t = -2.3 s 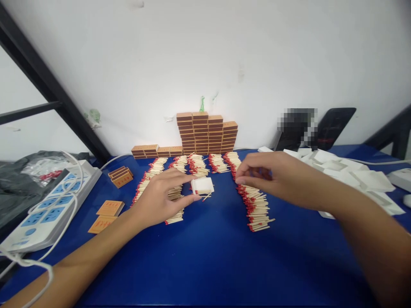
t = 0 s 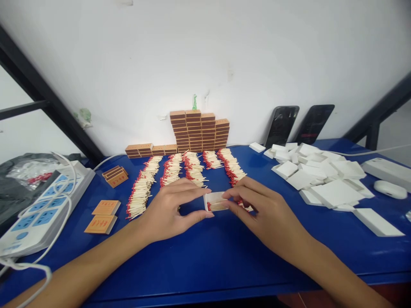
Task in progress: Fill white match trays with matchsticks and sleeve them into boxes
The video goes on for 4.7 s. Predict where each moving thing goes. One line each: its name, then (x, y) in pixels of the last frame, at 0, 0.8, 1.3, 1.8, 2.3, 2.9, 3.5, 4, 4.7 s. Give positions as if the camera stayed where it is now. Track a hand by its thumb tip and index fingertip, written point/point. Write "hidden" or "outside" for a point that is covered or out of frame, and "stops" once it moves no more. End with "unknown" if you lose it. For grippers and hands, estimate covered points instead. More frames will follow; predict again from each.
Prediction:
white match tray: (216, 201) (217, 207) (212, 218) (214, 216) stops
left hand: (215, 217)/(217, 194) (214, 220)/(218, 199) (209, 227)/(210, 215) (209, 226)/(211, 213) (209, 226)/(211, 213) (209, 226)/(211, 212) (209, 226)/(211, 212) (210, 225)/(212, 212) (212, 227)/(212, 213)
right hand: (229, 199)/(226, 201) (225, 208)/(224, 211) (248, 200)/(246, 204) (260, 208)/(261, 212) (255, 213)/(254, 214) (259, 215)/(262, 223) (255, 214)/(256, 221) (256, 213)/(256, 219) (247, 205)/(241, 205)

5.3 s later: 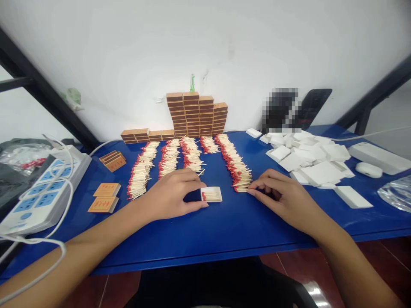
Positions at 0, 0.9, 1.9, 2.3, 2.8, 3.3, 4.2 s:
small bunch of red-tipped matchsticks: (242, 190) (241, 193) (240, 195) (228, 195) (214, 197) hidden hidden
right hand: (251, 191)/(248, 192) (251, 195)/(250, 196) (250, 194)/(250, 199) (243, 195)/(239, 196) (226, 194)/(222, 196) (252, 192)/(250, 192) (249, 191)/(249, 195)

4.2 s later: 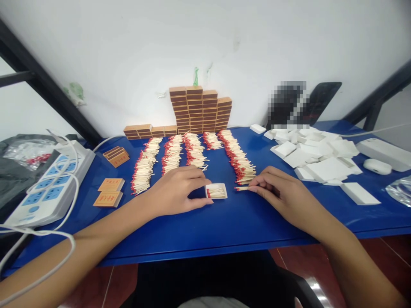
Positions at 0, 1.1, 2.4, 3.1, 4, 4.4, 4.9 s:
small bunch of red-tipped matchsticks: (242, 188) (236, 196) (234, 195) (233, 196) (216, 191) hidden hidden
right hand: (253, 187)/(253, 190) (242, 194)/(238, 195) (240, 191)/(242, 197) (236, 190)/(231, 188) (224, 189)/(223, 190) (233, 184)/(230, 186) (255, 185)/(249, 183)

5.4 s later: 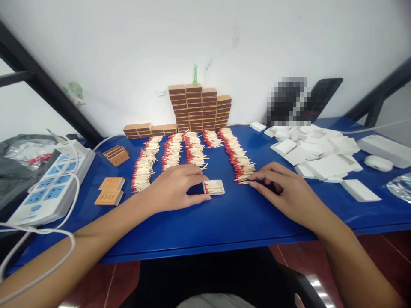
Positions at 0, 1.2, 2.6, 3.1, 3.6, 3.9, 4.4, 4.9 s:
small bunch of red-tipped matchsticks: (244, 182) (241, 186) (241, 181) (241, 181) (242, 185) (242, 186) (215, 187) hidden
right hand: (254, 183)/(248, 182) (250, 184)/(247, 188) (252, 182)/(242, 180) (252, 182)/(243, 179) (249, 185)/(247, 186) (248, 184)/(249, 188) (223, 185)/(220, 189) (252, 177)/(246, 177)

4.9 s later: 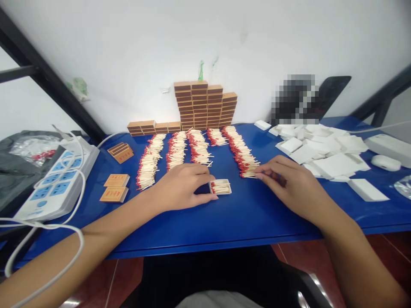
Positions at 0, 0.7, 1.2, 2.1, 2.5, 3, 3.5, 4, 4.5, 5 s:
small bunch of red-tipped matchsticks: (249, 175) (249, 177) (248, 179) (232, 184) (222, 183) (221, 184) hidden hidden hidden hidden
left hand: (217, 196)/(214, 183) (216, 194)/(213, 181) (216, 194)/(213, 181) (217, 195)/(214, 181) (217, 194)/(215, 182) (218, 195)/(216, 183) (217, 195)/(220, 176) (217, 196)/(218, 180) stops
right hand: (258, 175)/(251, 175) (258, 178)/(258, 181) (257, 180)/(257, 183) (241, 184)/(243, 189) (232, 182)/(232, 185) (229, 183)/(229, 185) (226, 186)/(215, 188) (254, 173)/(245, 171) (253, 179)/(249, 180) (256, 179)/(256, 182)

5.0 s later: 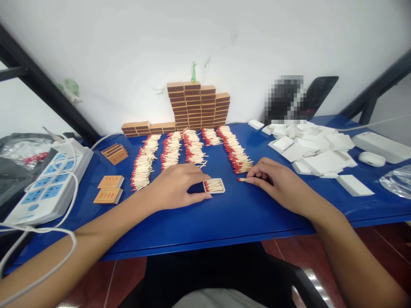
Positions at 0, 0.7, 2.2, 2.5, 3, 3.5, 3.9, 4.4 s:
small bunch of red-tipped matchsticks: (243, 180) (214, 185) hidden hidden hidden hidden hidden hidden
small bunch of red-tipped matchsticks: hidden hidden (239, 179) (216, 182) (215, 185) hidden hidden hidden
small bunch of red-tipped matchsticks: hidden hidden hidden hidden hidden (240, 172) (241, 175) (233, 180)
right hand: (249, 177)/(249, 181) (221, 187)/(220, 189) (247, 176)/(247, 180) (226, 183)/(224, 187) (224, 183)/(221, 186) (247, 173)/(243, 173) (248, 174)/(246, 177) (241, 179)/(240, 182)

